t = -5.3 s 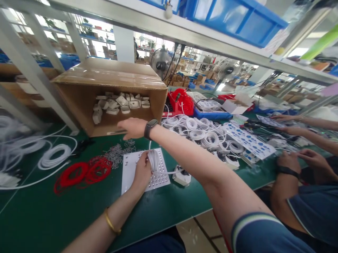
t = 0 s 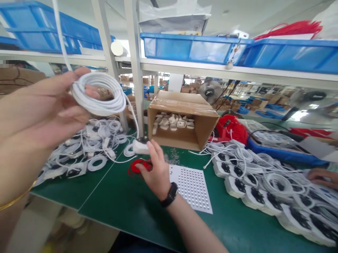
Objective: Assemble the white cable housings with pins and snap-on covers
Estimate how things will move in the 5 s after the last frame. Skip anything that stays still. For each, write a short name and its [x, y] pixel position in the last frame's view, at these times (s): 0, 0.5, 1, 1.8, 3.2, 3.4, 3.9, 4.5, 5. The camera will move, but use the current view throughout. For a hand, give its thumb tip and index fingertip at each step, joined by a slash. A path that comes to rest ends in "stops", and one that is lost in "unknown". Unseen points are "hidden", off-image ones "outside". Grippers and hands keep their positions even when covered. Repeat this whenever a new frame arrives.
metal tweezers: hidden [159, 194] [159, 165] [159, 144] [151, 197] [152, 213] [185, 172] [178, 174] [169, 172]
white circuit-board housing with coiled cable: [141, 146] [141, 206] [144, 204] [147, 199] [149, 191] [149, 191] [149, 191] [151, 195] [149, 189]
thin red gasket ring: hidden hidden hidden hidden [147, 201] [143, 202] [176, 188] [174, 188] [162, 189]
left hand: [67, 67]/[83, 77] [86, 161]/[89, 159] [145, 216]/[141, 190] [145, 209]/[142, 183] [152, 202]/[146, 182] [152, 202]/[147, 183] [152, 202]/[147, 183] [152, 205]/[152, 185] [151, 201]/[144, 178]
right hand: [141, 165]/[148, 144] [142, 205]/[142, 200] unknown

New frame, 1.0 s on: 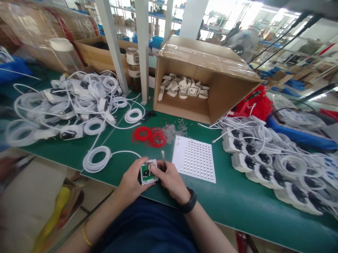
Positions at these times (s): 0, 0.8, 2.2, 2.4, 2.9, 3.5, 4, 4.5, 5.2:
metal tweezers: [169, 137] [167, 112] [162, 175] [167, 199] [195, 146] [186, 146] [183, 147] [151, 156] [152, 143]
white circuit-board housing with coiled cable: [149, 172] [153, 168] [156, 162] [156, 162] [155, 162] [158, 164] [155, 160] [152, 162] [153, 164]
thin red gasket ring: hidden hidden [158, 179] [154, 183] [182, 160] [180, 158] [169, 160] [153, 162] [153, 158]
left hand: [151, 182]/[147, 160] [150, 176]/[147, 153] [159, 172]/[152, 153] [159, 173]/[153, 154] [158, 172]/[153, 153] [158, 174]/[159, 156] [158, 172]/[150, 149] [157, 172]/[152, 152] [156, 175]/[150, 152]

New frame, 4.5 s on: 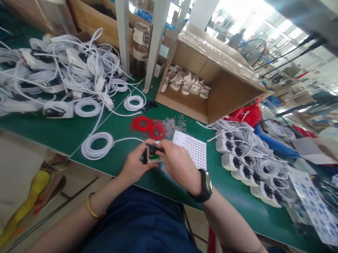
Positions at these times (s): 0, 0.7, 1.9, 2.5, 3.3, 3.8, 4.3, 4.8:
metal tweezers: [155, 148] [156, 135] [159, 136] [166, 141] [167, 150] [166, 155] [164, 160] [175, 117]
white circuit-board housing with coiled cable: [153, 154] [154, 156] [154, 156] [156, 161] [155, 162] [153, 162] [152, 162] [155, 161]
thin red gasket ring: [156, 154] [156, 150] [156, 151] [157, 157] [155, 161] [153, 162] [152, 162] [155, 161]
left hand: [158, 164]/[154, 144] [156, 167]/[152, 144] [155, 167]/[151, 148] [155, 172]/[149, 154] [150, 154]/[152, 149] [147, 165]/[148, 148] [146, 170]/[148, 146] [146, 169]/[150, 146]
right hand: [159, 152]/[159, 152] [157, 143]/[158, 145] [160, 144]/[161, 148] [158, 146]/[156, 148] [161, 151]/[158, 156] unknown

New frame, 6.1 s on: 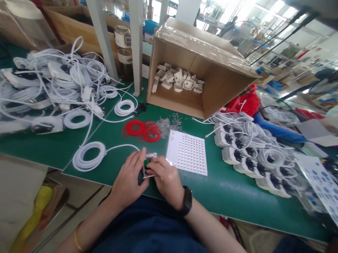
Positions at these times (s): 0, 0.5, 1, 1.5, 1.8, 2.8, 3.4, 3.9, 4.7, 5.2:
metal tweezers: [151, 176] [146, 177] [143, 167] [208, 151] [205, 146] [206, 146] [189, 161] [189, 160] [190, 160] [177, 157]
white circuit-board housing with coiled cable: [149, 164] [149, 164] [148, 162] [158, 161] [164, 166] [162, 160] [160, 160] stops
left hand: [146, 174]/[145, 150] [147, 173]/[147, 150] [149, 173]/[150, 153] [159, 172]/[157, 149] [164, 175]/[171, 153] [163, 170]/[163, 150] [163, 171]/[155, 149] [163, 172]/[156, 150] [163, 171]/[156, 149] [158, 167]/[160, 159]
right hand: [152, 168]/[145, 169] [150, 168]/[150, 168] [147, 165]/[149, 164] [225, 147]/[205, 149] [193, 139]/[190, 142] [193, 141]/[195, 143] [183, 159]/[183, 161] [178, 157]/[180, 159] [177, 158]/[177, 159] [182, 161]/[181, 159]

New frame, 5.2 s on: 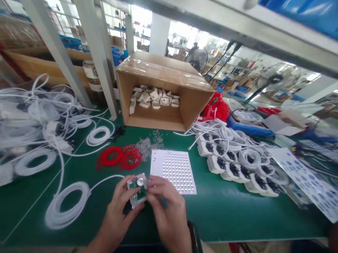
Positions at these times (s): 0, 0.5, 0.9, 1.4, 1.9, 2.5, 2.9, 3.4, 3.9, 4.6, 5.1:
metal tweezers: [149, 186] [164, 134] [169, 116] [177, 168] [170, 172] [160, 178] [152, 184] [153, 185] [145, 216] [147, 160] [147, 138]
white circuit-board housing with coiled cable: [138, 190] [139, 190] [140, 189] [141, 188] [149, 190] [141, 190] [135, 189] [136, 189] stops
white snap-on cover: hidden hidden [165, 125] [175, 171] [160, 179] [145, 187] [137, 186] [137, 187] hidden hidden hidden
right hand: [156, 190]/[153, 188] [159, 110]/[155, 107] [166, 119]/[167, 125] [172, 173]/[177, 158] [161, 170]/[154, 171] [144, 186]/[144, 171] [136, 196]/[139, 186] [134, 199]/[140, 186] [153, 196]/[146, 189] [155, 145]/[155, 144] [151, 146]/[150, 146]

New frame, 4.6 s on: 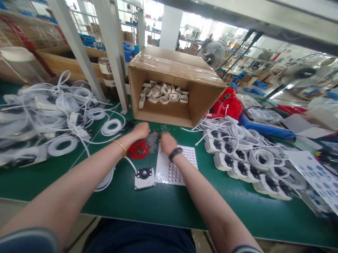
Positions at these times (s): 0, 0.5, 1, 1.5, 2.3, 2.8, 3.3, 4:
metal tweezers: [153, 152] [155, 133] [162, 151] [156, 170] [162, 138] [160, 132] [153, 165] [167, 182]
white circuit-board housing with coiled cable: [144, 178] [144, 178] [144, 178] [143, 178] [143, 179] [143, 185] stops
left hand: [152, 129]/[150, 127] [127, 168]/[126, 165] [134, 172]/[137, 172] [135, 190]/[138, 170] [138, 187]/[136, 170] [114, 182]/[115, 173] [146, 178]/[151, 176] [135, 191]/[136, 190]
right hand: [161, 140]/[162, 139] [158, 140]/[157, 140] [155, 159]/[154, 156] [156, 171]/[150, 171] [165, 139]/[164, 140] [165, 137]/[165, 140] [145, 182]/[147, 181] [157, 185]/[156, 184]

